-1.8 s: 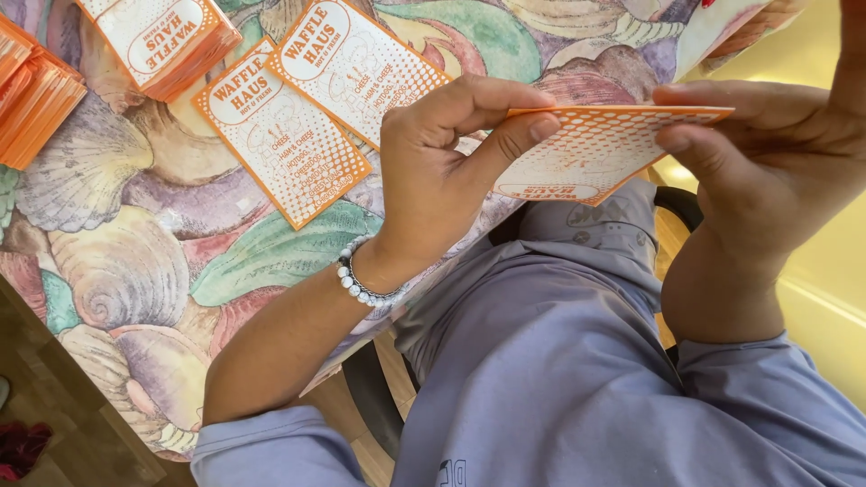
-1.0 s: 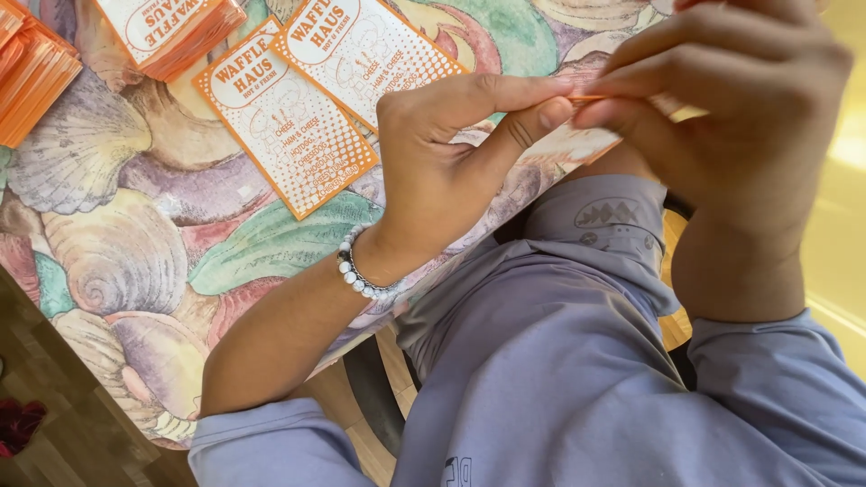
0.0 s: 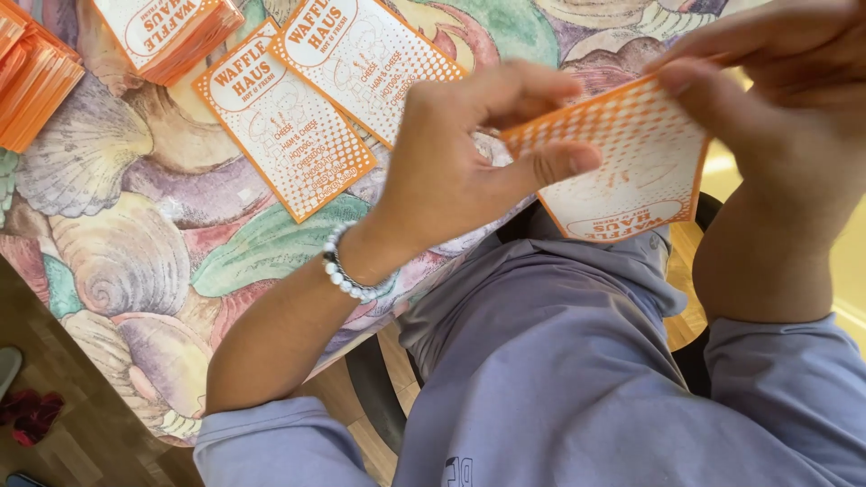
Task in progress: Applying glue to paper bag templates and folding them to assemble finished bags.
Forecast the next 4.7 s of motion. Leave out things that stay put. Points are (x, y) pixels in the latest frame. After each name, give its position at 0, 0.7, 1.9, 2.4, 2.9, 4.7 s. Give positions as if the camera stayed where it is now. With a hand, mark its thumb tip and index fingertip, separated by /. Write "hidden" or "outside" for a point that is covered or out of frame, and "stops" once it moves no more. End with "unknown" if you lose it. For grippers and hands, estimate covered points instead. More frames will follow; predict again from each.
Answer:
orange and white Waffle Haus paper bag: (620, 160) (613, 139) (650, 114) (635, 97) (583, 98) (609, 66)
left hand: (576, 131)/(564, 103) (548, 103)/(532, 74) (534, 89)/(525, 82) (525, 83)/(517, 89) (550, 148)/(546, 91) (552, 207)/(561, 124)
right hand: (659, 56)/(686, 41) (693, 105)/(761, 36) (788, 49)/(776, 36) unknown

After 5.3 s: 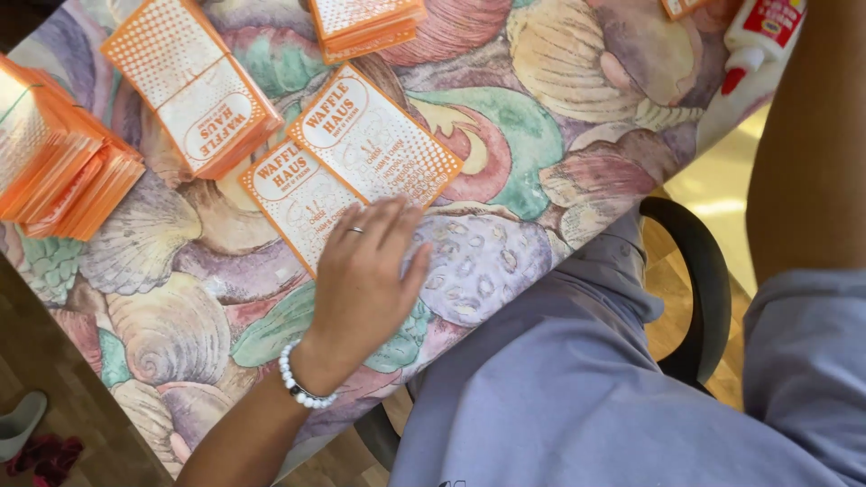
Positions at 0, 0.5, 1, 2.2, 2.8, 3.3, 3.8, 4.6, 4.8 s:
orange and white Waffle Haus paper bag: (376, 142) (381, 144) (540, 54) (559, 84) (561, 99) (561, 94) (563, 101) (560, 107) (563, 108)
white glue bottle with red nozzle: (767, 24) (767, 24) (767, 24) (767, 24) (760, 88) (755, 133) (624, 170) (628, 184) (665, 169)
left hand: (433, 244)/(426, 213) (461, 285)/(431, 212) (442, 255)/(423, 198) (479, 152)/(492, 147) (503, 193)/(520, 156) (532, 172)/(547, 140) (524, 187)/(564, 159) stops

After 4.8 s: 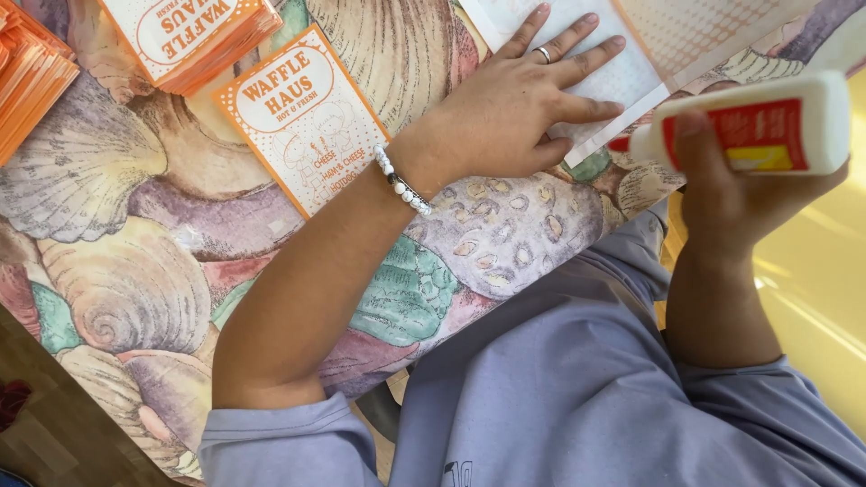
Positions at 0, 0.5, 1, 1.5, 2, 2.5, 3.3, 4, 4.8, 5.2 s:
orange and white Waffle Haus paper bag: (636, 41) (636, 41) (637, 41) (637, 43) (636, 47) (638, 44) (597, 63) (579, 38) (607, 49) (571, 52)
white glue bottle with red nozzle: (744, 130) (707, 142) (706, 140) (725, 136) (796, 100) (806, 96) outside outside (847, 158) (847, 155)
left hand: (566, 139)/(622, 111) (567, 141)/(623, 111) (569, 140)/(625, 108) (566, 141)/(623, 109) (569, 139)/(621, 109) (568, 137)/(620, 108) (538, 96)/(581, 69) (518, 119)/(575, 79) (535, 94)/(572, 68) (494, 14)/(471, 6)
right hand: (685, 113)/(804, 128) (661, 129)/(781, 141) (671, 121)/(771, 129) (693, 110)/(785, 129) (759, 69)/(806, 89) (774, 61)/(808, 73) (850, 103)/outside outside (837, 136)/outside (834, 135)/outside

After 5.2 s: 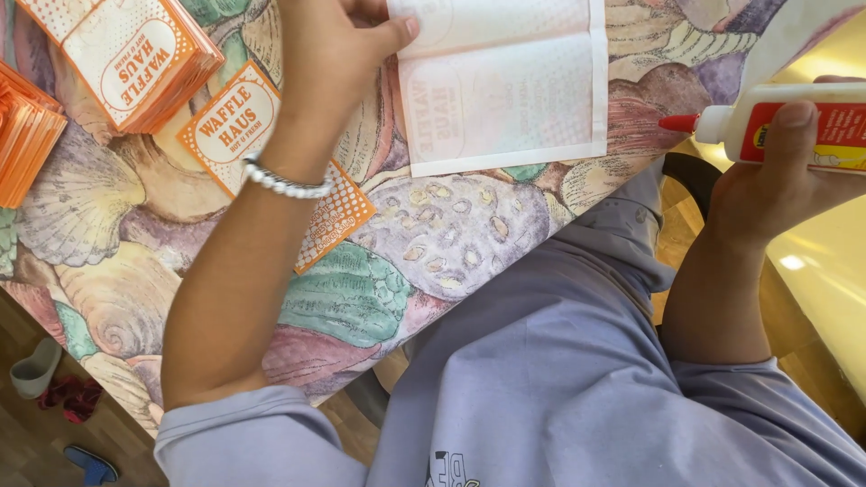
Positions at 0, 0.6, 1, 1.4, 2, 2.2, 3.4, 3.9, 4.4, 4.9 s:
orange and white Waffle Haus paper bag: (501, 51) (471, 67) (464, 79) (463, 79) (475, 89) (473, 93) (482, 99) (479, 98) (475, 94) (465, 74)
white glue bottle with red nozzle: (815, 130) (650, 153) (611, 173) (595, 188) (620, 164) (586, 179) (683, 113) (700, 109) (737, 87) (731, 90)
left hand: (419, 24)/(393, 20) (392, 89)/(344, 37) (447, 169)/(439, 162) (464, 188)/(444, 174) stops
right hand: (798, 109)/(857, 105) (609, 133)/(669, 119) (563, 163)/(657, 164) (553, 172)/(642, 179) (570, 152)/(649, 170) (543, 164)/(612, 165) (667, 88)/(673, 95) (696, 85)/(702, 100) (748, 75)/(737, 90) (733, 60)/(734, 80)

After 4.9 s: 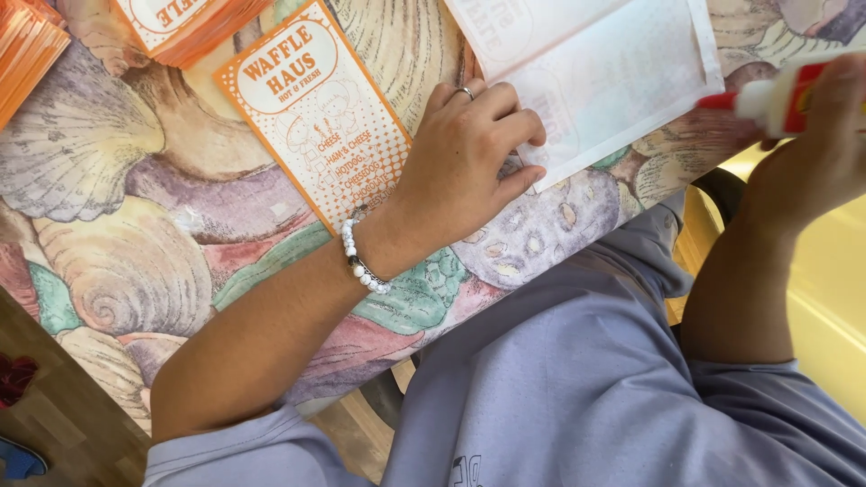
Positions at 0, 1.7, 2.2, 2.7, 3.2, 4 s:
orange and white Waffle Haus paper bag: (575, 41) (599, 29) (680, 70) (647, 86) (652, 88) (790, 145)
white glue bottle with red nozzle: (819, 95) outside outside stops
left hand: (542, 174)/(533, 145) (540, 37)/outside (567, 127)/outside (578, 63)/(578, 13) (595, 98)/(588, 61) (729, 157)/(716, 104)
right hand: (835, 62)/(821, 85) outside outside outside (834, 92)/outside (691, 141)/outside

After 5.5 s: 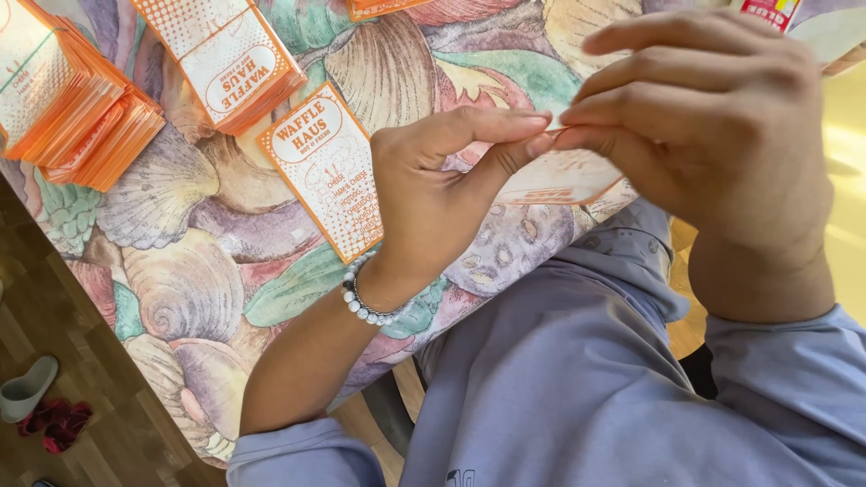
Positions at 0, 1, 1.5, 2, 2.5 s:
orange and white Waffle Haus paper bag: (562, 169) (611, 121) (616, 138) (530, 133) (536, 133)
left hand: (546, 136)/(545, 125) (516, 94)/(508, 88) (510, 109)/(506, 109) (499, 209)/(484, 148) (501, 210)/(488, 157)
right hand: (548, 122)/(589, 109) (712, 108)/outside (735, 81)/(774, 51) (549, 66)/(540, 54) (567, 72)/(560, 53)

